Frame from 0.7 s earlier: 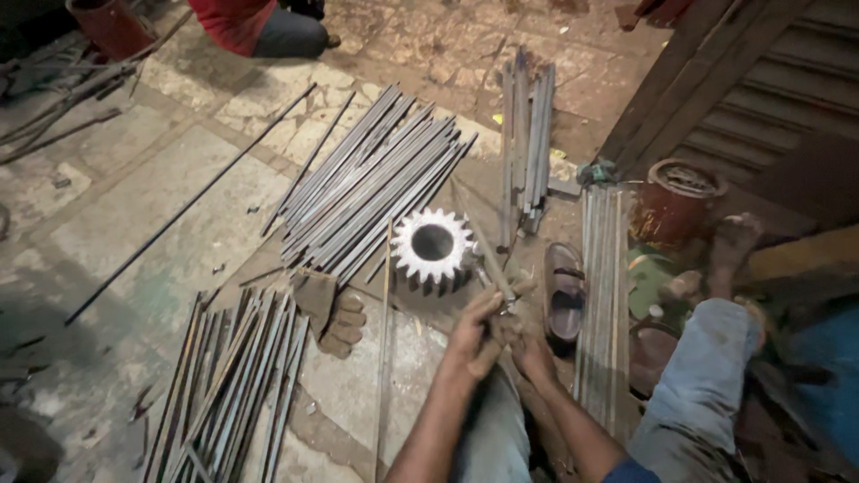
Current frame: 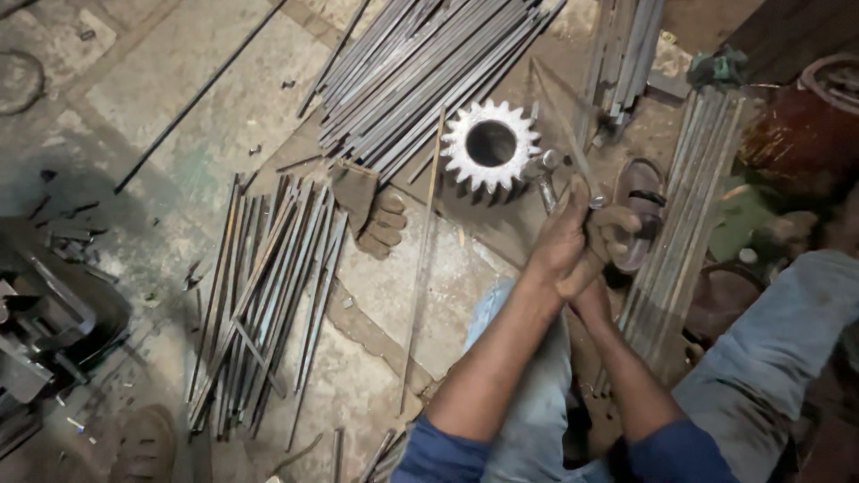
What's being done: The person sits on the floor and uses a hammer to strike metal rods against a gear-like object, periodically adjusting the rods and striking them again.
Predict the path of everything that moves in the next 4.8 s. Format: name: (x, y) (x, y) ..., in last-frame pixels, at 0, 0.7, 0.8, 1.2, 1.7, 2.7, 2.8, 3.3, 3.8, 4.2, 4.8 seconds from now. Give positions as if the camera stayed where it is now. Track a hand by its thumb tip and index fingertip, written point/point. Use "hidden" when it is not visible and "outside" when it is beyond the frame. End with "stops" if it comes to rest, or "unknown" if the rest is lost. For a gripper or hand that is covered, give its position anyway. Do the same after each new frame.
metal-handled hammer: (550, 201) (576, 196) (592, 181) (563, 188) (561, 276) (586, 274) (590, 275) (592, 309) (655, 246) (748, 155) outside
square steel rod: (569, 141) (507, 147) (514, 149) (535, 101) (533, 97) (542, 94) (544, 104) outside (509, 114) (488, 127) (463, 149)
left hand: (574, 185)/(609, 190) (463, 259)/(470, 273) (470, 259)/(480, 262) (488, 204)/(487, 208) (481, 213)/(478, 203) (493, 219)/(498, 199) (513, 219)/(512, 207) outside outside (504, 70)/(510, 62) (488, 105)/(493, 118)
right hand: (558, 263)/(569, 263) (593, 260)/(586, 279) (602, 251)/(594, 267) (578, 235)/(581, 237) (574, 305)/(571, 324) (595, 305)/(593, 335) (599, 303)/(598, 336) outside outside (752, 194)/(721, 196) outside

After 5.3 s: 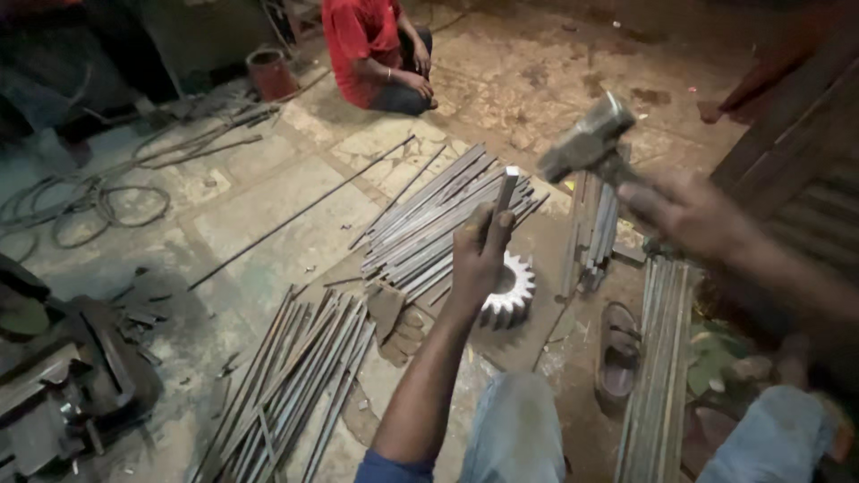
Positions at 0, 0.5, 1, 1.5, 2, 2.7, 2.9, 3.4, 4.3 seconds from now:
metal-handled hammer: (611, 164) (578, 398) (579, 430) (586, 461) (577, 448) (578, 434) (582, 432) (581, 442) (583, 407)
square steel rod: (495, 228) (484, 206) (603, 277) (689, 377) hidden hidden hidden hidden hidden
square steel rod: (471, 312) (471, 312) (471, 312) (451, 387) (445, 359) (523, 282) (551, 288) (581, 250) (520, 287)
left hand: (510, 219)/(512, 228) (467, 306)/(473, 316) (602, 308)/(594, 308) (444, 390)/(437, 383) (424, 439)/(418, 445) (495, 347)/(499, 339) (541, 318)/(549, 322) (579, 305)/(597, 308) (511, 339)/(512, 351)
right hand: (628, 206)/(633, 217) (578, 405)/(582, 391) (586, 357)/(580, 365) (666, 468)/outside (581, 461)/(577, 450) (577, 450)/(573, 467) (578, 447)/(573, 467) (575, 455)/(572, 472) (602, 436)/(597, 465)

